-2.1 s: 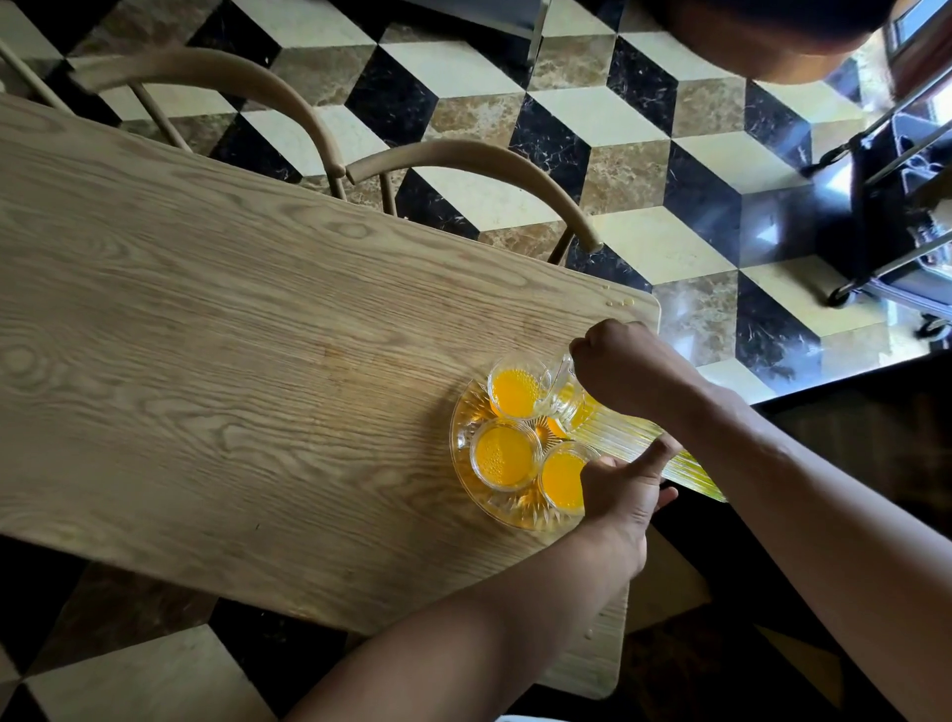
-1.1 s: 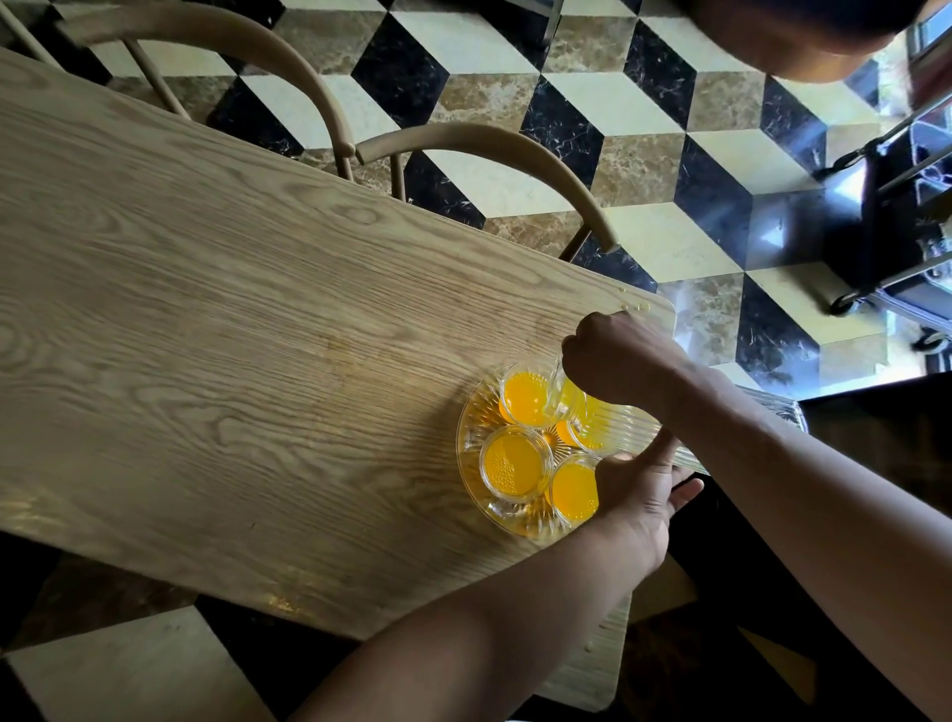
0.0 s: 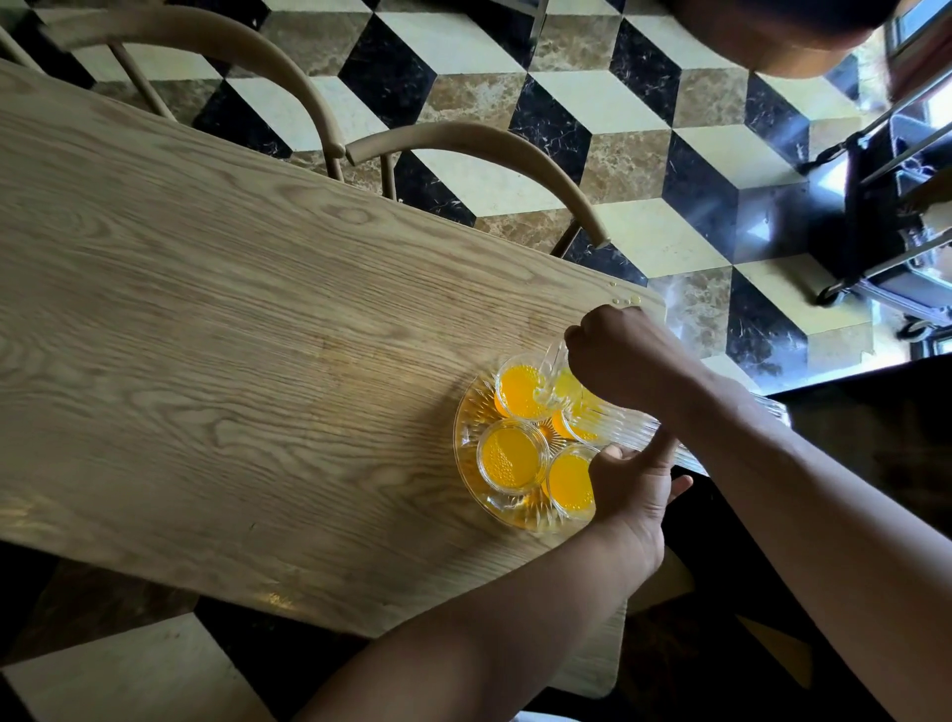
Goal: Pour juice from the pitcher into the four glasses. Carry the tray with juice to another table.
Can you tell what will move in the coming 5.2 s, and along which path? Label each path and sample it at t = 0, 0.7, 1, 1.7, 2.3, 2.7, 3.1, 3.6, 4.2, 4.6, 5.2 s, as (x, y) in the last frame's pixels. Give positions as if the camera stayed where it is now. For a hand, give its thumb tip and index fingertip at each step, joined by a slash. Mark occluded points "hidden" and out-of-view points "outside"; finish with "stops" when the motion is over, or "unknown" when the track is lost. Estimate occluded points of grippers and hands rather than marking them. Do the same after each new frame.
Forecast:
clear ribbed glass pitcher: (652, 424) (705, 497) (736, 580) (546, 682) (401, 467) (386, 350) (390, 346) (390, 350) (379, 351) (378, 349) (373, 358)
left hand: (688, 422)/(647, 454) (790, 547)/(675, 504) (831, 662)/(679, 549) (569, 704)/(492, 610) (384, 509)/(392, 437) (365, 413)/(391, 347) (369, 401)/(395, 332) (367, 407)/(394, 339) (353, 408)/(385, 345) (352, 418)/(388, 326) (324, 421)/(325, 318)
right hand: (582, 333)/(601, 363) (728, 374)/(709, 420) (791, 458)/(750, 495) (604, 667)/outside (397, 446)/(389, 491) (354, 390)/(356, 382) (346, 407)/(337, 384) (348, 409)/(338, 382) (338, 410)/(330, 391) (339, 411)/(339, 390) (433, 485)/(445, 440)

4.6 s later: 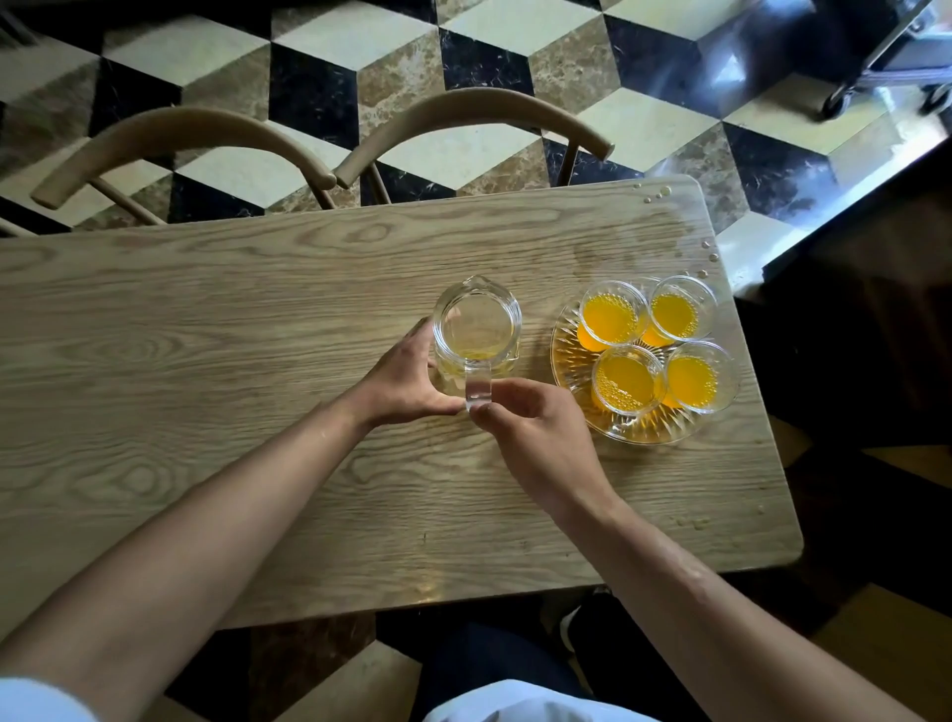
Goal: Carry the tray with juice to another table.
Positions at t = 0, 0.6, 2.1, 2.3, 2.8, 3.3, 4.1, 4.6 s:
clear ribbed glass pitcher: (474, 335) (460, 355) stops
round glass tray with four juice glasses: (634, 365) (634, 365) (634, 365) (634, 365) (631, 360) (632, 358) (634, 360) (654, 384)
left hand: (476, 406)/(461, 316) (462, 416)/(415, 329) (539, 399)/(533, 382) (539, 389)/(531, 375) (546, 366)/(534, 365) (552, 366)/(549, 363) (548, 380)/(549, 370) (559, 391)/(558, 383)
right hand: (477, 399)/(465, 383) (589, 428)/(578, 386) (743, 379)/(739, 364) (732, 362)/(731, 350) (713, 342)/(714, 345) (701, 346)/(712, 355) (705, 349)/(716, 358) (730, 370)/(742, 378)

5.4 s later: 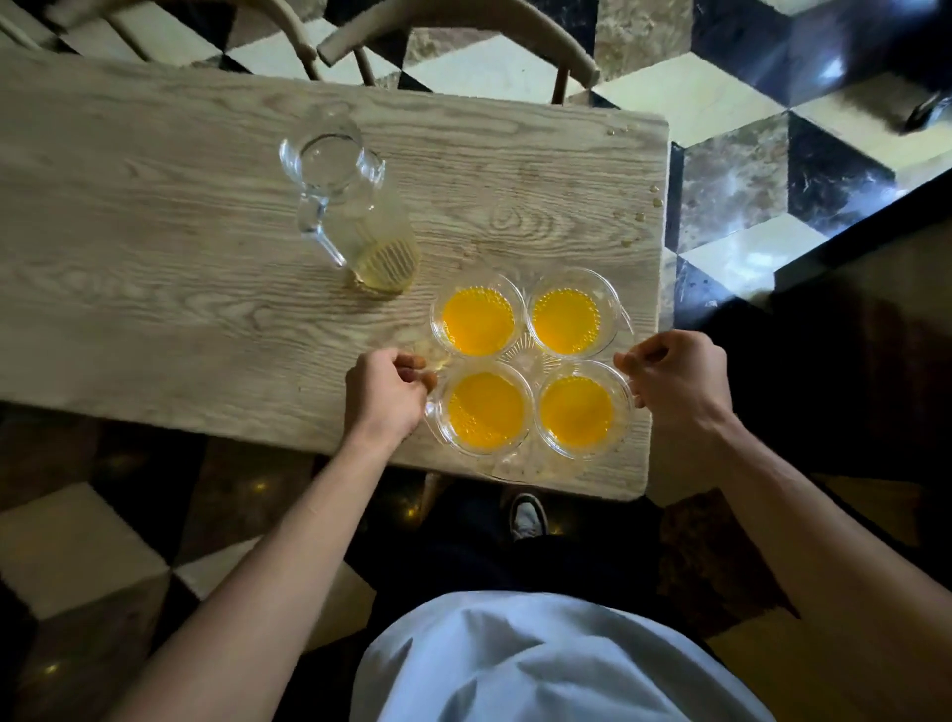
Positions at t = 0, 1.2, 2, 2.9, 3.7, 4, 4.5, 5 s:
round glass tray with four juice glasses: (525, 372) (162, 610) outside outside outside outside outside outside
left hand: (429, 382)/(427, 374) (95, 712)/(88, 711) outside outside outside outside outside outside
right hand: (617, 355)/(626, 363) (212, 506)/(224, 504) outside outside outside outside outside outside

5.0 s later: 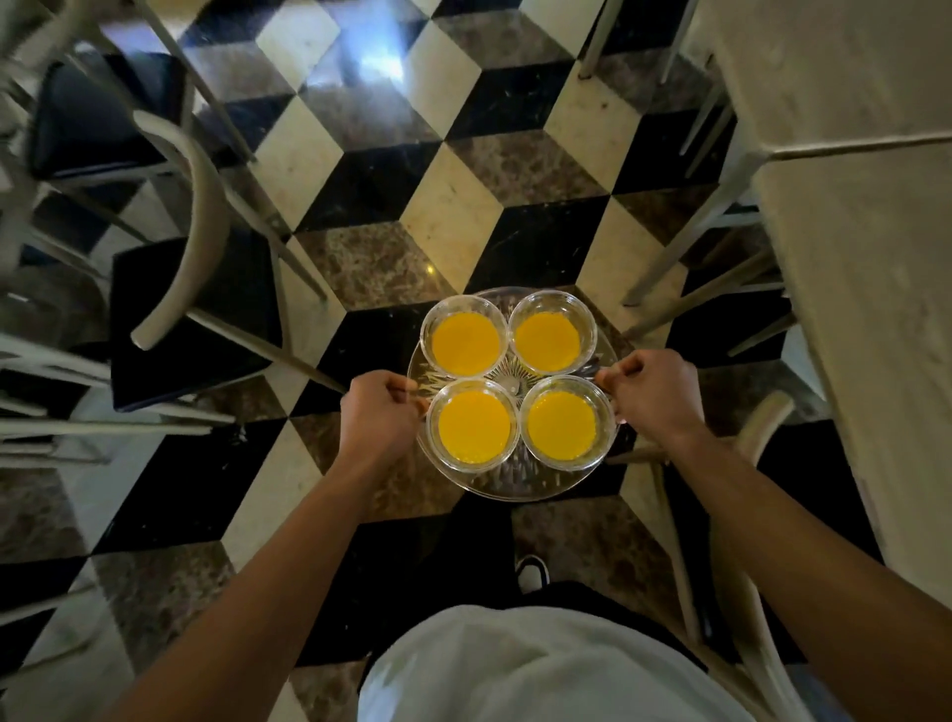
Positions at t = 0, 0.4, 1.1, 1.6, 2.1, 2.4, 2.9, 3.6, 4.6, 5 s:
round glass tray with four juice glasses: (513, 393) (489, 283) (504, 127) (550, 12) outside outside outside outside outside outside
left hand: (417, 404)/(417, 397) (390, 288)/(395, 277) (437, 134)/(434, 127) (481, 22)/(481, 12) outside outside outside outside outside outside
right hand: (602, 370)/(609, 385) (572, 265)/(577, 278) (579, 102)/(586, 110) outside/(625, 6) outside outside outside outside outside outside

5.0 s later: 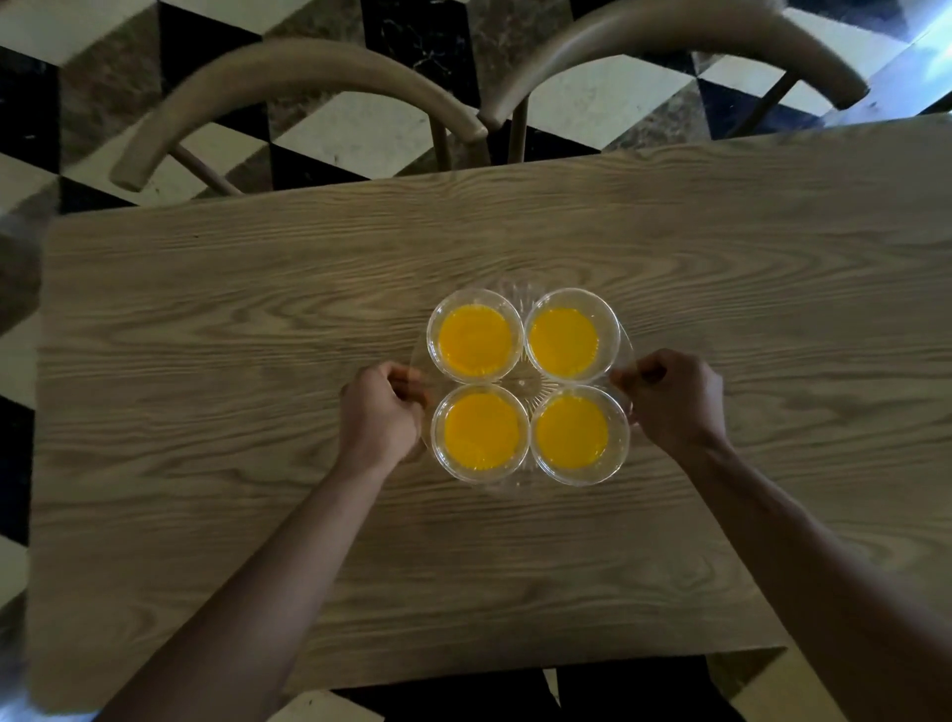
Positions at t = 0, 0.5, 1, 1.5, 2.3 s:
left hand: (411, 400)/(419, 384) (409, 392)/(415, 374) (407, 395)/(413, 374) (401, 401)/(415, 377) (428, 382)/(419, 377)

